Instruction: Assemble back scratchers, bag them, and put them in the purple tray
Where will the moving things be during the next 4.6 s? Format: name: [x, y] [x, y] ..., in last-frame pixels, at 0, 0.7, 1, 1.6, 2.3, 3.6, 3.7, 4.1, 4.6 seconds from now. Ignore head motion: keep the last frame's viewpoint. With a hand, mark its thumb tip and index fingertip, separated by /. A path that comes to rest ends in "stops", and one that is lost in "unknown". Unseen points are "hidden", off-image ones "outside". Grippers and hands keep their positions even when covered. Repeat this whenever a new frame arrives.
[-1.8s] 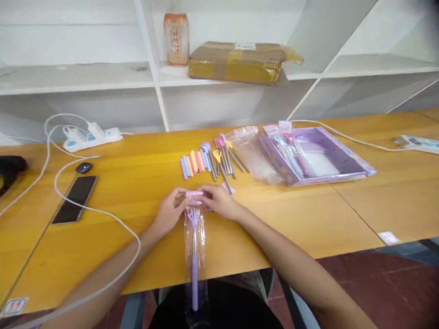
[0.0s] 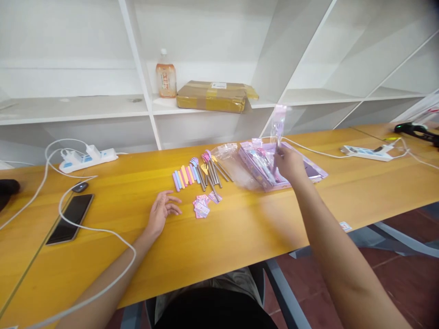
bagged purple back scratcher with pink label: [277, 137] [266, 162] stops
left hand: [165, 193]/[172, 193] [174, 192]/[175, 191] [170, 188]/[172, 184] [176, 190]/[178, 191] [175, 189]/[174, 182] [172, 189]/[170, 181] [173, 190]/[171, 181] [175, 192]/[175, 181] [175, 193]/[176, 182]
right hand: [273, 157]/[271, 156] [230, 170]/[226, 169] [219, 179]/[216, 179] [216, 182]/[216, 185] [210, 185]/[218, 190] [216, 176]/[217, 175] [217, 177]/[217, 175] [217, 175]/[217, 173] [219, 177]/[220, 167]

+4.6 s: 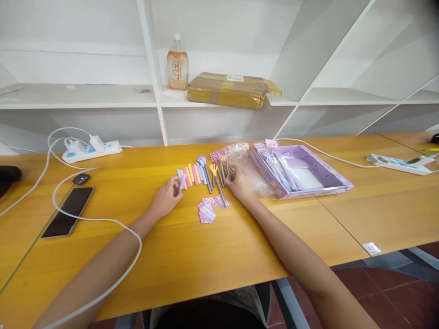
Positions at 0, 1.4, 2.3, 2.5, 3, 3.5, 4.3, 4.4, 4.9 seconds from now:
purple handle grip: [182, 184] [195, 193] [196, 193] [197, 200] [195, 193] [188, 192] stops
telescopic metal rod with purple claw: [227, 166] [232, 177] [232, 178] [227, 180] [234, 176] [211, 163] [214, 171] [213, 172] [211, 177]
left hand: [180, 192]/[180, 181] [187, 200]/[194, 195] [188, 199]/[195, 193] [190, 198]/[194, 194] [189, 198]/[193, 196] [187, 199]/[187, 195] [189, 197]/[191, 196] stops
right hand: [228, 178]/[229, 168] [229, 175]/[222, 180] [228, 175]/[223, 182] [223, 180]/[220, 187] [227, 175]/[221, 180] [201, 169]/[204, 179] [222, 151]/[215, 168] [220, 153]/[214, 169] [219, 160]/[210, 175]

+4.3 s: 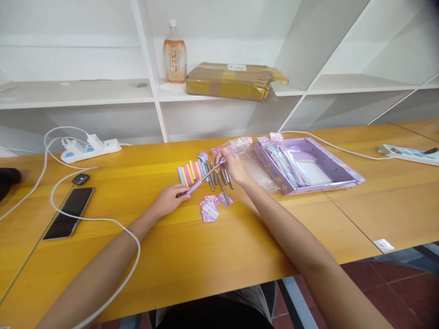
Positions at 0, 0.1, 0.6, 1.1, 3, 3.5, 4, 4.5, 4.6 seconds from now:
purple handle grip: [193, 188] [193, 189] [193, 190] [188, 185] [108, 156] [119, 157] [143, 161] [173, 169] [173, 169]
telescopic metal rod with purple claw: [215, 168] [215, 169] [212, 174] [208, 172] [202, 143] [205, 146] [206, 150] [195, 163] [194, 163]
left hand: [190, 196]/[192, 194] [190, 196]/[193, 195] [190, 197]/[193, 196] [187, 189]/[187, 190] [111, 155]/[111, 162] [121, 158]/[121, 163] [146, 160]/[144, 164] [169, 169]/[168, 176] [170, 171]/[169, 177]
right hand: [223, 147]/[216, 164] [221, 149]/[215, 166] [220, 157]/[211, 172] [211, 157]/[207, 171] [276, 132]/[278, 135] [274, 136]/[276, 139] [250, 141]/[249, 144] [206, 158]/[206, 163] [204, 160]/[204, 166]

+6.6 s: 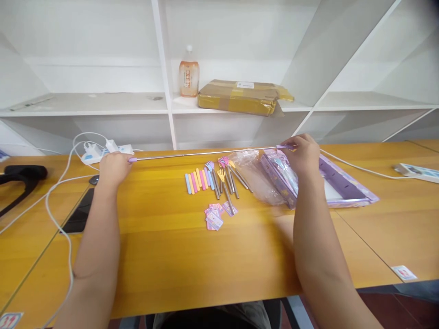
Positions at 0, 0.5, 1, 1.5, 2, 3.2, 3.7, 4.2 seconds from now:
purple handle grip: [129, 160] [132, 161] [177, 169] [179, 170] [183, 173] [121, 159] [117, 157] [116, 156]
telescopic metal rod with purple claw: [212, 153] [210, 153] [213, 161] [206, 164] [206, 171] [206, 149] [209, 148] [205, 148]
left hand: [132, 160]/[130, 164] [137, 160]/[134, 163] [175, 169]/[173, 176] [175, 169]/[171, 179] [175, 173]/[174, 182] [124, 156]/[122, 162] [119, 158]/[118, 162] [117, 157]/[117, 160]
right hand: [281, 147]/[282, 147] [280, 148]/[279, 149] [241, 153]/[239, 156] [226, 159]/[224, 165] [218, 168]/[218, 173] [277, 141]/[279, 146] [285, 142]/[286, 141] [282, 141]/[282, 144]

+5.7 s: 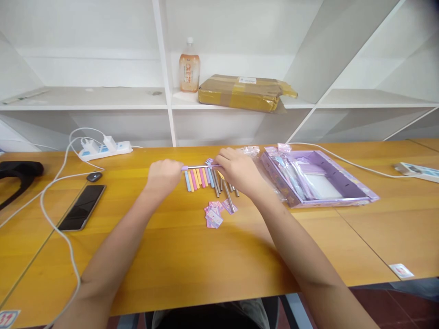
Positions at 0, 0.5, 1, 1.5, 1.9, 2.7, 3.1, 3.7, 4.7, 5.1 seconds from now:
purple handle grip: [182, 168] [121, 156] [127, 157] [141, 160] [180, 172] [183, 167] [192, 168] [199, 169] [225, 171] [222, 170]
telescopic metal rod with purple claw: [204, 166] [207, 148] [211, 150] [215, 150] [201, 167] [198, 151] [206, 155] [210, 146] [198, 158] [196, 156]
clear plastic bag: hidden hidden hidden hidden hidden [253, 167] [251, 158] [211, 154] [163, 141] [174, 144]
left hand: [178, 169]/[176, 177] [123, 156]/[125, 159] [129, 156]/[129, 158] [147, 160]/[142, 163] [183, 172]/[179, 179] [184, 168]/[183, 173] [194, 173]/[198, 171] [214, 177]/[212, 182] [162, 134]/[162, 142] [177, 141]/[176, 144]
right hand: [217, 163]/[216, 168] [277, 142]/[277, 145] [279, 146]/[282, 142] [274, 141]/[271, 144] [211, 163]/[211, 166] [265, 169]/[267, 164] [251, 151]/[252, 156] [208, 157]/[206, 163] [217, 170]/[219, 181] [215, 168]/[216, 179]

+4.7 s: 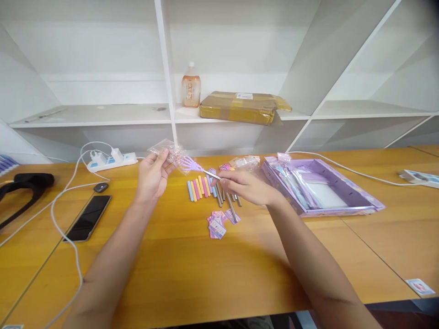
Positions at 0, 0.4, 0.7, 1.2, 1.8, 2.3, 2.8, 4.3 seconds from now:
purple handle grip: [227, 181] [224, 180] [217, 184] [204, 174] [199, 171] [190, 166] [198, 170] [202, 181]
telescopic metal rod with purple claw: [201, 169] [199, 167] [194, 165] [171, 153] [175, 144] [169, 138] [181, 142] [201, 149]
clear plastic bag: [168, 154] [179, 156] [178, 155] [166, 151] [181, 153] [179, 151] [185, 150] [201, 155]
left hand: [168, 148]/[168, 154] [181, 154]/[181, 156] [182, 155]/[181, 155] [171, 149]/[171, 153] [209, 172]/[206, 169] [202, 167]/[198, 166] [209, 175]/[206, 172] unknown
right hand: [220, 181]/[222, 191] [217, 179]/[219, 189] [209, 184]/[214, 191] [220, 189]/[209, 187] [209, 185]/[207, 168] [216, 182]/[209, 170] [211, 180]/[212, 182] [206, 194]/[206, 190]

